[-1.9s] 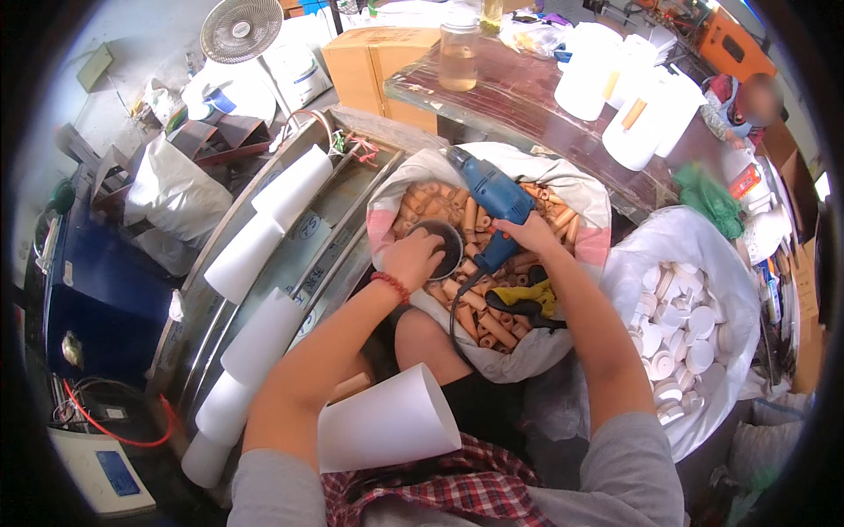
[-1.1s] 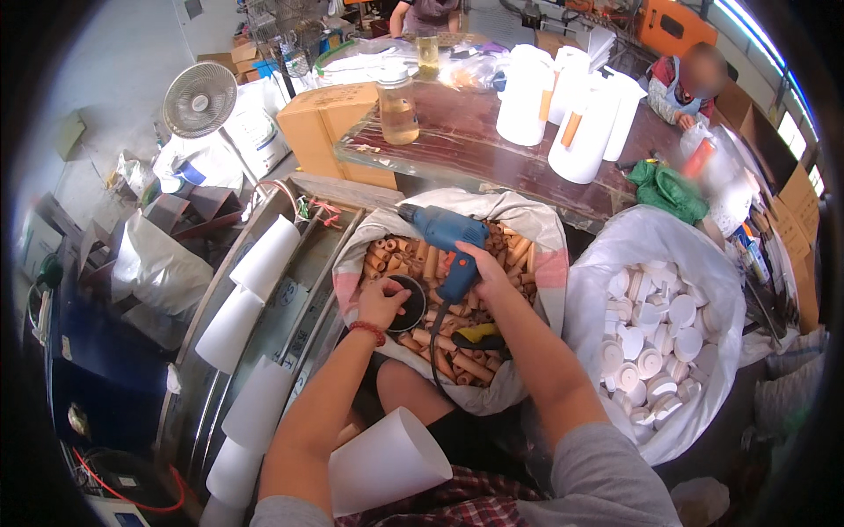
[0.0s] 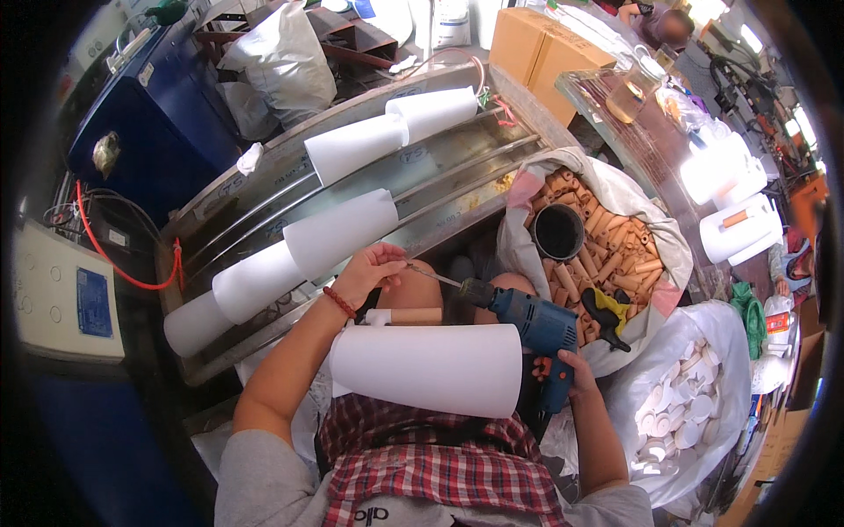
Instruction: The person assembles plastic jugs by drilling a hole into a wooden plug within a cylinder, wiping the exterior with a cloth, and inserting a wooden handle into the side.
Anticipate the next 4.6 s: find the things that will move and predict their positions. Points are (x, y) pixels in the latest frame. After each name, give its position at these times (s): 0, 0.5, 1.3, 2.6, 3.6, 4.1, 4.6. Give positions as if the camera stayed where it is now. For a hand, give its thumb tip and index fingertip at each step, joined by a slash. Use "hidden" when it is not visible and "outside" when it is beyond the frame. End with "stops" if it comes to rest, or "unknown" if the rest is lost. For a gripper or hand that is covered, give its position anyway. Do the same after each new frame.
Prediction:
blue electric drill: (538, 321) (537, 321) (538, 322) (538, 329) (530, 331) (562, 334) (638, 218)
white plastic jug with wooden handle: (426, 369) (426, 369) (430, 382) (364, 366) (373, 372) (373, 369) (386, 393)
small black screw: (410, 265) (406, 266) (403, 272) (396, 300) hidden hidden hidden
left hand: (401, 264)/(404, 257) (397, 264)/(400, 254) (402, 344)/(393, 332) (382, 301)/(382, 291) (399, 308)/(401, 293) (383, 330)/(376, 303) (401, 384)/(365, 377)
right hand: (560, 354)/(546, 342) (561, 353)/(546, 340) (564, 351)/(548, 342) (569, 350)/(547, 346) (563, 349)/(543, 345) (601, 357)/(574, 342) (648, 235)/(627, 234)

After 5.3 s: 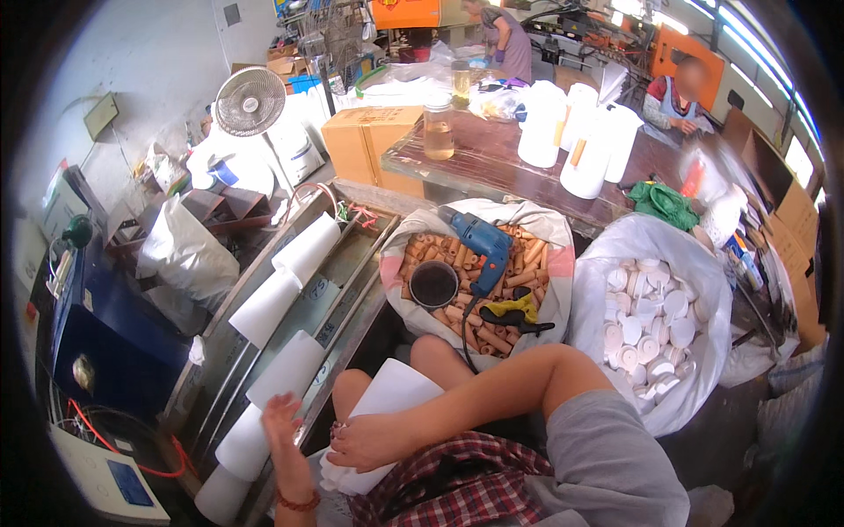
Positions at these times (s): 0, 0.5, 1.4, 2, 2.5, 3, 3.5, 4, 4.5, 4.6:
white plastic jug with wooden handle: (382, 415) (547, 175) hidden hidden hidden hidden hidden (588, 163) stops
white plastic jug: hidden hidden outside outside outside (316, 501) (318, 499) (504, 306) (595, 301) (589, 302)
yellow and black cloth: (512, 312) (512, 312) (512, 312) (512, 312) (512, 312) (512, 312) (512, 312) (512, 312) (512, 312) (490, 294)
left hand: (279, 418)/(276, 393) (228, 470)/(229, 472) outside outside outside (286, 511)/(302, 496) (287, 520)/(304, 500) (396, 333)/(404, 327) (505, 308)/(503, 300) (478, 301)/(482, 294)
right hand: (367, 469)/(345, 451) (567, 155)/(569, 168) (587, 186)/(595, 178) (441, 268)/(429, 253) (358, 440)/(338, 432) (344, 521)/(297, 500) (336, 517)/(298, 489) (578, 306)/(575, 295) (651, 325)/(649, 317) (646, 326)/(646, 317)

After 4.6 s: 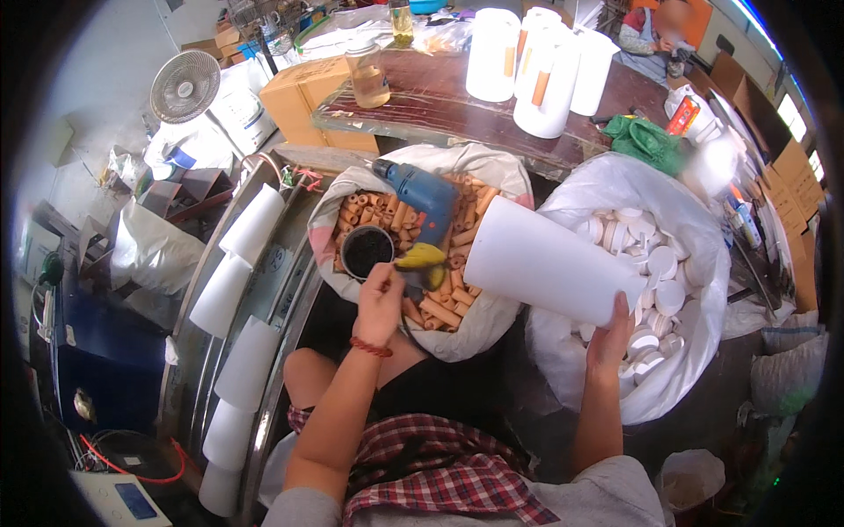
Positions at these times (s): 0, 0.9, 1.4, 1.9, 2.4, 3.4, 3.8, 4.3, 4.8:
white plastic jug: (547, 263) (539, 279) (530, 285) (532, 289) (530, 297) (301, 268) (274, 243) (303, 219) (306, 227)
yellow and black cloth: (422, 263) (463, 279) (415, 286) (451, 306) (452, 311) (260, 338) (259, 281) (300, 258) (318, 344)
left hand: (406, 275)/(410, 265) (452, 277)/(456, 265) (399, 279)/(425, 276) (444, 301)/(449, 283) (442, 310)/(451, 294) (255, 340)/(252, 318) (252, 279)/(250, 273) (290, 257)/(288, 252) (307, 338)/(306, 338)
right hand: (619, 295)/(621, 280) (601, 291)/(602, 279) (597, 281)/(593, 272) (595, 289)/(591, 281) (595, 300)/(592, 288) (393, 269)/(405, 207) (318, 381)/(313, 372) (316, 378)/(315, 375) (322, 336)/(308, 352)

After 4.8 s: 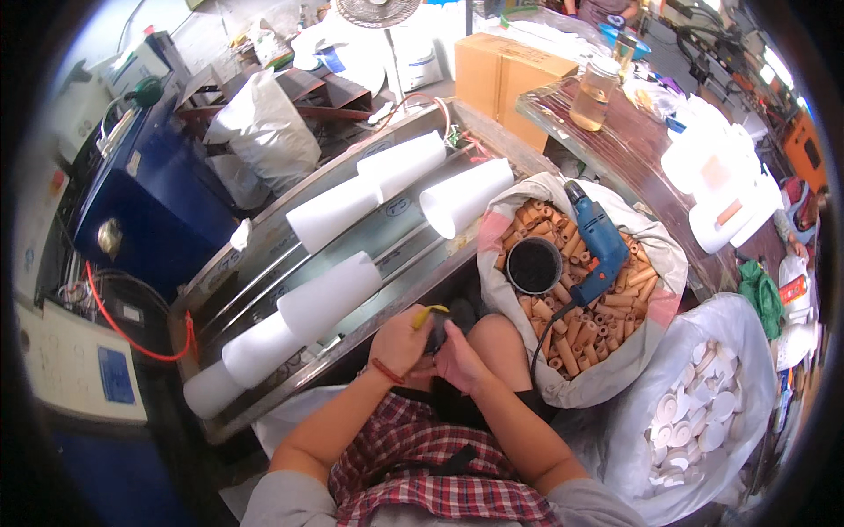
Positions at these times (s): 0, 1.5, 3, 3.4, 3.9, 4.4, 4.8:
white plastic jug: (330, 295) (296, 256) (251, 284) (268, 287) (329, 271) (382, 371) (403, 395)
yellow and black cloth: (433, 324) (446, 305) (255, 259) (285, 227) (288, 322) (552, 326) (572, 337)
left hand: (428, 315)/(425, 313) (307, 245)/(282, 238) (228, 323)/(225, 317) (229, 333)/(246, 313) (263, 329)/(293, 302) (298, 372)/(321, 358) (331, 382)/(319, 365)
right hand: (446, 321)/(416, 326) (469, 291)/(454, 283) (261, 306)/(234, 290) (287, 267)/(274, 235) (335, 379)/(327, 380) (560, 366)/(557, 358) (615, 302)/(616, 298)

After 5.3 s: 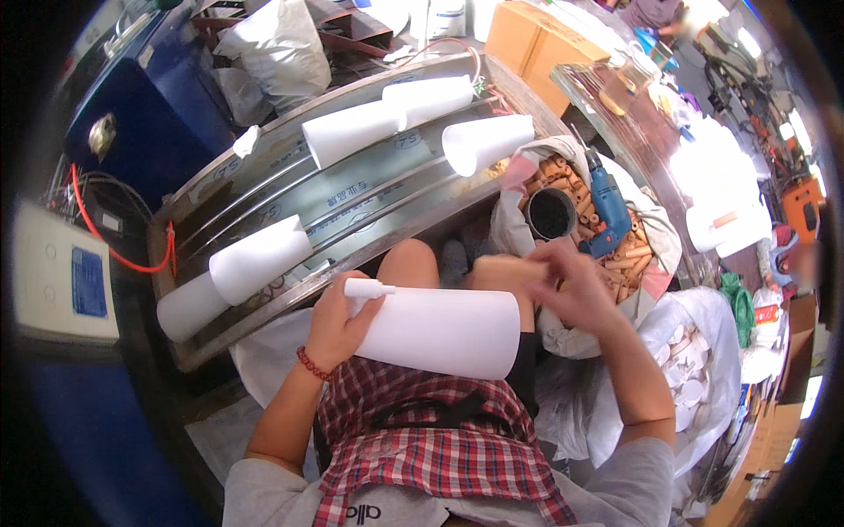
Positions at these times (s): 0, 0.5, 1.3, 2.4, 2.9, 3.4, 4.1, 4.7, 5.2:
white plastic jug: (433, 329) (440, 341) (453, 344) (462, 354) (462, 358) (471, 351) (477, 352) (472, 360) (439, 342)
wooden handle: (508, 273) (421, 288) (425, 292) (425, 294) (426, 299) (424, 297) (426, 307) (430, 305) (424, 285)
left hand: (377, 300)/(366, 281) (386, 305)/(371, 286) (412, 344)/(378, 297) (418, 346)/(383, 292) (418, 353)/(385, 299) (419, 352)/(384, 298) (422, 358)/(381, 308) (422, 353)/(382, 305) (407, 299)/(394, 288)
right hand: (531, 283)/(537, 259) (423, 310)/(415, 283) (410, 319)/(416, 294) (384, 328)/(419, 295) (383, 334)/(419, 308) (377, 337)/(415, 323) (362, 348)/(407, 336) (379, 340)/(406, 325) (626, 249)/(622, 244)

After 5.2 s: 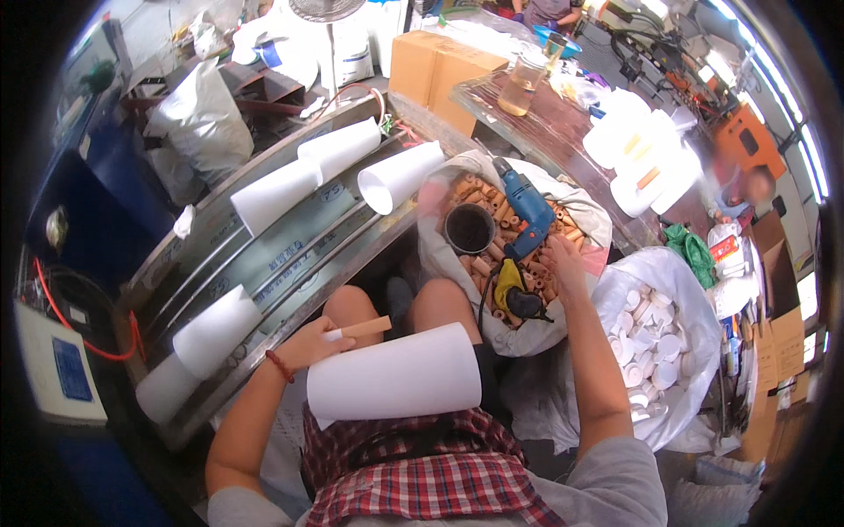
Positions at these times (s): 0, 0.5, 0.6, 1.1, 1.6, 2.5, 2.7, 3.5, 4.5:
blue electric drill: (529, 206) (525, 205) (525, 205) (525, 202) (548, 229) (459, 309) (460, 309) (461, 311) hidden
white plastic jug: (394, 375) (378, 375) (378, 375) (378, 375) (378, 375) (378, 375) (378, 375) (378, 375) (323, 396)
wooden handle: (367, 327) (351, 336) (351, 336) (351, 336) (351, 336) (351, 336) (351, 336) (351, 336) (299, 337)
small black screw: hidden hidden hidden hidden (372, 246) (329, 292) (329, 292) (325, 296) hidden
left hand: (349, 342)/(336, 336) (450, 240)/(447, 229) (466, 233)/(460, 224) (470, 231)/(466, 227) (366, 244)/(368, 242) (319, 293)/(320, 291) (320, 293)/(321, 291) (336, 320)/(322, 308) (297, 334)/(297, 332)
right hand: (546, 238)/(543, 235) (533, 231)/(531, 234) (526, 229)/(530, 230) (527, 216)/(517, 222) (564, 257)/(549, 263) (493, 331)/(481, 332) stops

